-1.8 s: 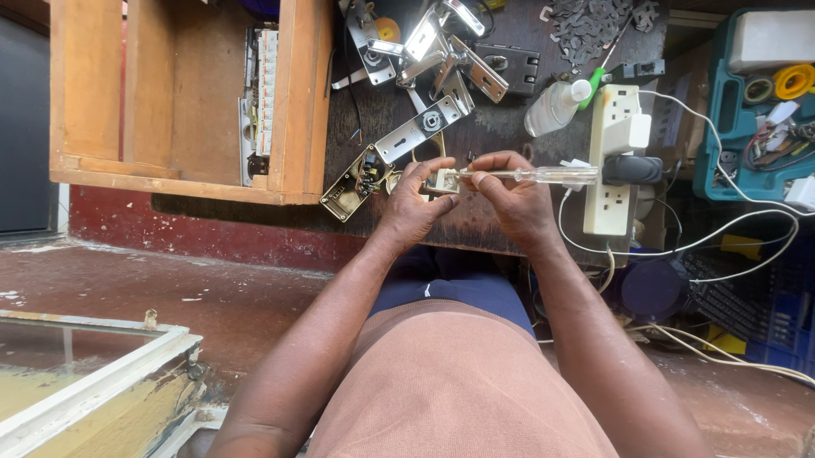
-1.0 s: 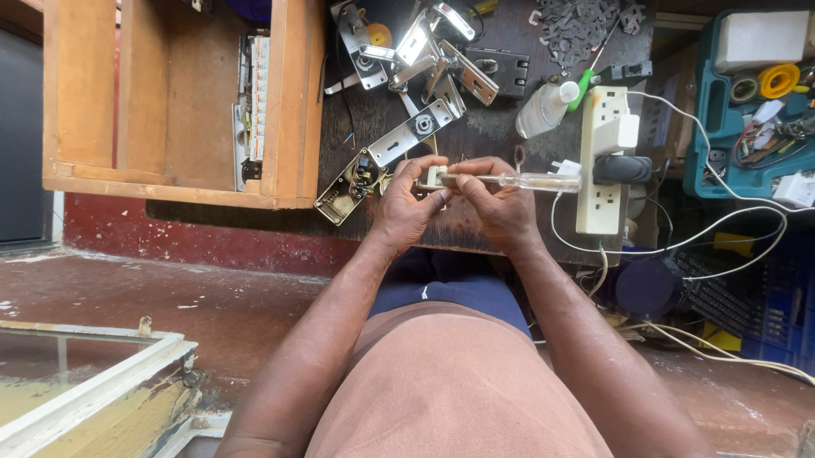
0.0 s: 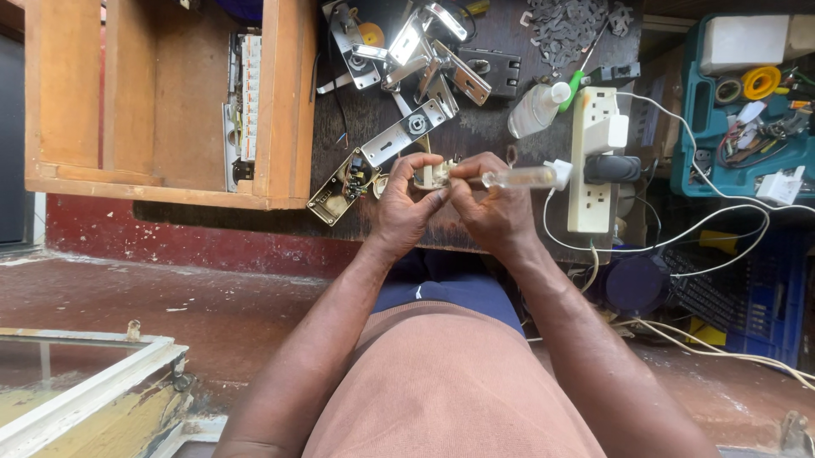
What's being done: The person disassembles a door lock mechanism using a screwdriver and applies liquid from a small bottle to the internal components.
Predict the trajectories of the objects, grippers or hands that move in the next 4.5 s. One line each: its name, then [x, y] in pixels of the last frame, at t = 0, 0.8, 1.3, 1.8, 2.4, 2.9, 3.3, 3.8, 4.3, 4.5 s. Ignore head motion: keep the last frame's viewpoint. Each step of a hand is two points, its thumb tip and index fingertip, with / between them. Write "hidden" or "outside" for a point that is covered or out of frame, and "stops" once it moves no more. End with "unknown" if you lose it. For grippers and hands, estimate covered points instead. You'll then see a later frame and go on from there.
small cream lock mechanism: [430, 176] [435, 176] [428, 178] [428, 185] [432, 194] [434, 187] [438, 189] [438, 195] [423, 184] [416, 184]
clear-handled screwdriver: [504, 178] [502, 130] [477, 145] [485, 151] [471, 132] [480, 147] [478, 143] [478, 159] [500, 165] [488, 168]
small whitish cloth scrap: [446, 168] [444, 162] hidden hidden [442, 164] [439, 181] [436, 165] [436, 181] [470, 195] [474, 196]
left hand: [452, 190]/[442, 161] [452, 195]/[440, 155] [449, 195]/[437, 164] [446, 201]/[441, 168] [455, 211]/[444, 180] [447, 208]/[437, 172] [458, 208]/[447, 171] [435, 211]/[454, 166] [417, 197]/[426, 167] [414, 202]/[415, 170]
right hand: [456, 183]/[456, 177] [460, 162]/[458, 159] [440, 187]/[444, 185] [442, 180]/[442, 180] [449, 163]/[450, 172] [462, 182]/[459, 185] [463, 169]/[459, 171] [466, 187]/[453, 175] [481, 193]/[481, 193] [485, 189]/[497, 181]

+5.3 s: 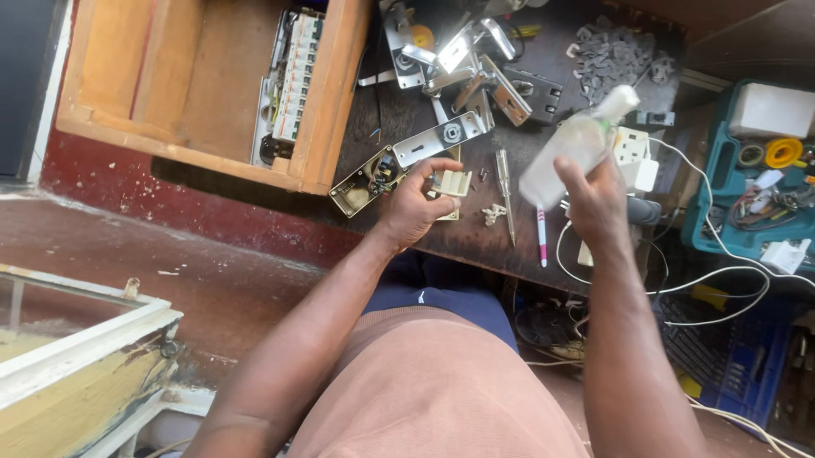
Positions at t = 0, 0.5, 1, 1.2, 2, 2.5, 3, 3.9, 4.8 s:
small cream lock mechanism: [451, 183] [463, 176] [467, 180] [466, 182] [413, 189] [424, 196] [422, 199] [421, 195] [425, 193]
clear-handled screwdriver: [506, 192] [506, 192] [506, 192] [506, 192] [506, 192] [506, 192] [506, 192] [531, 205] [505, 202]
clear plastic bottle with white cap: [573, 153] [523, 230] [528, 236] [527, 237] [514, 140] [526, 134] stops
small whitish cloth scrap: [493, 214] [493, 214] [493, 214] [493, 214] [493, 214] [448, 196] [408, 220] [422, 212] [429, 212]
left hand: [458, 203]/[459, 169] [475, 197]/[477, 163] [477, 202]/[482, 169] [475, 207]/[481, 173] [421, 211]/[420, 177] [430, 213]/[431, 180] [429, 211]/[430, 183] [427, 213]/[423, 179] [435, 212]/[431, 182]
right hand: [561, 160]/[579, 133] [529, 220]/[526, 209] [534, 230]/[530, 213] [530, 231]/[529, 214] [506, 155]/[531, 126] [463, 197]/[465, 188] [434, 206]/[435, 199] [490, 206]/[492, 196] [466, 199]/[461, 195]

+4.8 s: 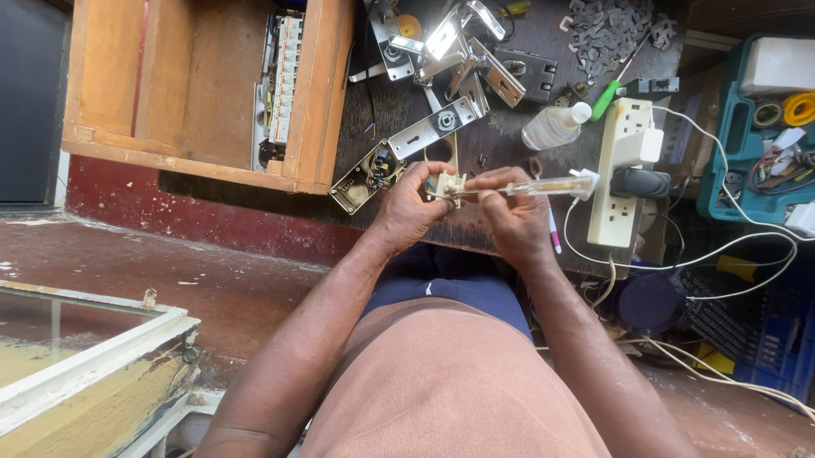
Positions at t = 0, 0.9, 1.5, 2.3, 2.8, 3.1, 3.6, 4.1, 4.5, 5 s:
clear-handled screwdriver: [530, 188] [543, 185] [550, 182] [536, 183] [534, 178] [530, 182] [526, 178] [499, 185] [500, 190] [477, 199]
small whitish cloth scrap: [455, 188] [462, 173] [468, 173] [471, 163] [473, 158] [474, 161] [453, 159] [443, 169] [440, 163] [434, 164]
left hand: [454, 205]/[452, 175] [457, 203]/[455, 165] [458, 204]/[462, 161] [458, 201]/[455, 168] [458, 200]/[456, 166] [459, 203]/[459, 170] [444, 183]/[443, 158] [450, 194]/[441, 166] [454, 190]/[443, 160] [457, 192]/[444, 166]
right hand: [486, 193]/[482, 189] [499, 187]/[496, 181] [499, 190]/[492, 185] [490, 191]/[486, 185] [488, 184]/[485, 178] [487, 187]/[485, 183] [486, 182]/[482, 178] [469, 185]/[469, 180] [476, 186]/[474, 180] [460, 187]/[463, 180]

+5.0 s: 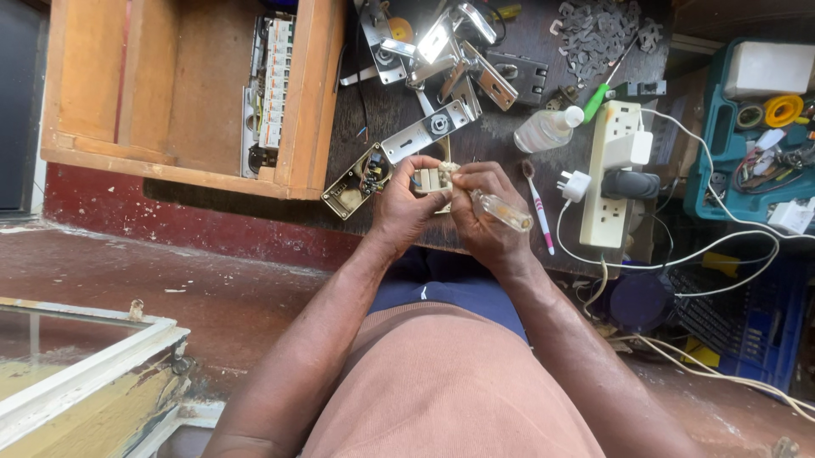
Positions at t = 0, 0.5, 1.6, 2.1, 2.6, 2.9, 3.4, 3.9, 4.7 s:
small cream lock mechanism: [430, 181] [430, 180] [436, 183] [435, 190] [437, 187] [436, 196] [437, 194] [432, 193] [422, 184]
clear-handled screwdriver: [493, 206] [498, 186] [509, 148] [525, 152] [464, 159] [456, 167] [505, 153] [494, 157] [509, 172]
small whitish cloth scrap: [448, 170] [447, 172] [455, 179] [457, 179] [460, 175] [461, 173] [464, 169] [458, 188] [445, 192]
left hand: [452, 193]/[438, 166] [451, 190]/[433, 166] [451, 202]/[437, 157] [452, 207]/[443, 176] [449, 209]/[438, 166] [447, 217]/[440, 181] [445, 203]/[443, 180] [436, 211]/[436, 172] [372, 149]/[421, 154]
right hand: [456, 188]/[459, 181] [460, 180]/[462, 179] [478, 172]/[480, 166] [474, 168]/[480, 164] [464, 192]/[462, 174] [455, 196]/[456, 185] [471, 176]/[468, 169] [463, 192]/[463, 187] [455, 199]/[464, 192]

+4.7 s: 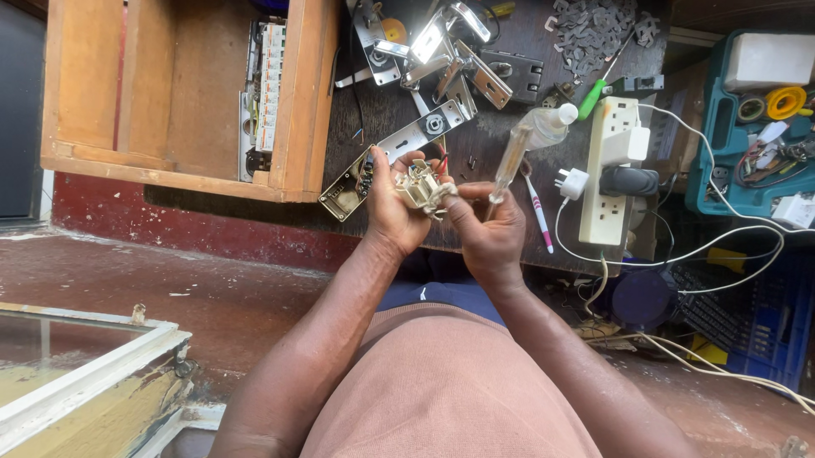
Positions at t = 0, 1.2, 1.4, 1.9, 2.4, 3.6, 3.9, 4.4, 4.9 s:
clear-handled screwdriver: [504, 176] [476, 229] [461, 243] [482, 241] [461, 238] [456, 241] [465, 237] [468, 247] [481, 255]
small whitish cloth scrap: [441, 196] [418, 195] [412, 196] [419, 195] [412, 195] [408, 189] [408, 201] [412, 196] [421, 212]
right hand: [451, 203]/[460, 195] [429, 205]/[431, 190] [421, 215]/[419, 198] [435, 212]/[435, 199] [425, 213]/[421, 201] [421, 207]/[421, 196] [425, 218]/[421, 206] [422, 209]/[423, 202] [437, 220]/[438, 214]

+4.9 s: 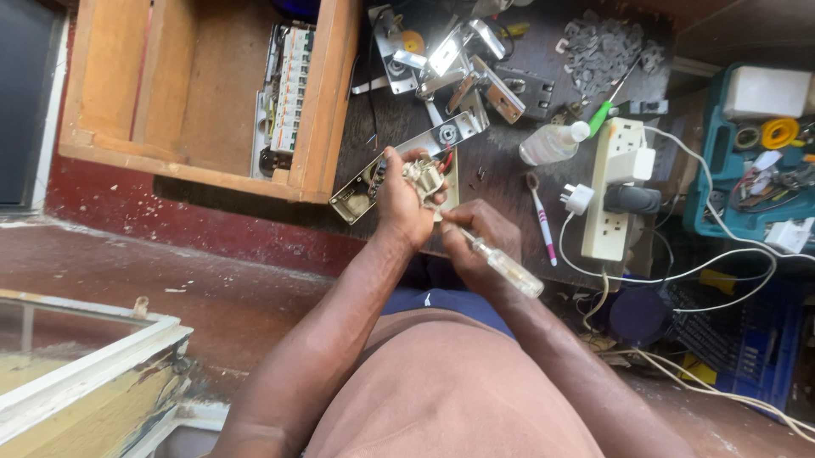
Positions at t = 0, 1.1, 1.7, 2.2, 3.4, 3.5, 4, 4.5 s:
small cream lock mechanism: [427, 179] [432, 185] [424, 183] [431, 188] [433, 200] [432, 197] [435, 204] [438, 201]
clear-handled screwdriver: [492, 256] [486, 246] [489, 261] [492, 252] [495, 148] [481, 169] [446, 187] [441, 168]
small whitish cloth scrap: [434, 211] [430, 202] [431, 211] [432, 210] [449, 173] [453, 190] hidden hidden
left hand: [385, 151]/[422, 155] [397, 153]/[431, 160] [384, 151]/[422, 160] [390, 161]/[424, 165] [403, 164]/[436, 184] [402, 164]/[431, 182] [420, 170]/[432, 175] [419, 171]/[441, 184]
right hand: [450, 220]/[450, 214] [443, 208]/[441, 199] [447, 223]/[449, 213] [444, 207]/[446, 203] [461, 177]/[454, 169] [461, 196]/[454, 185] [449, 212]/[453, 205] [444, 193]/[444, 186]

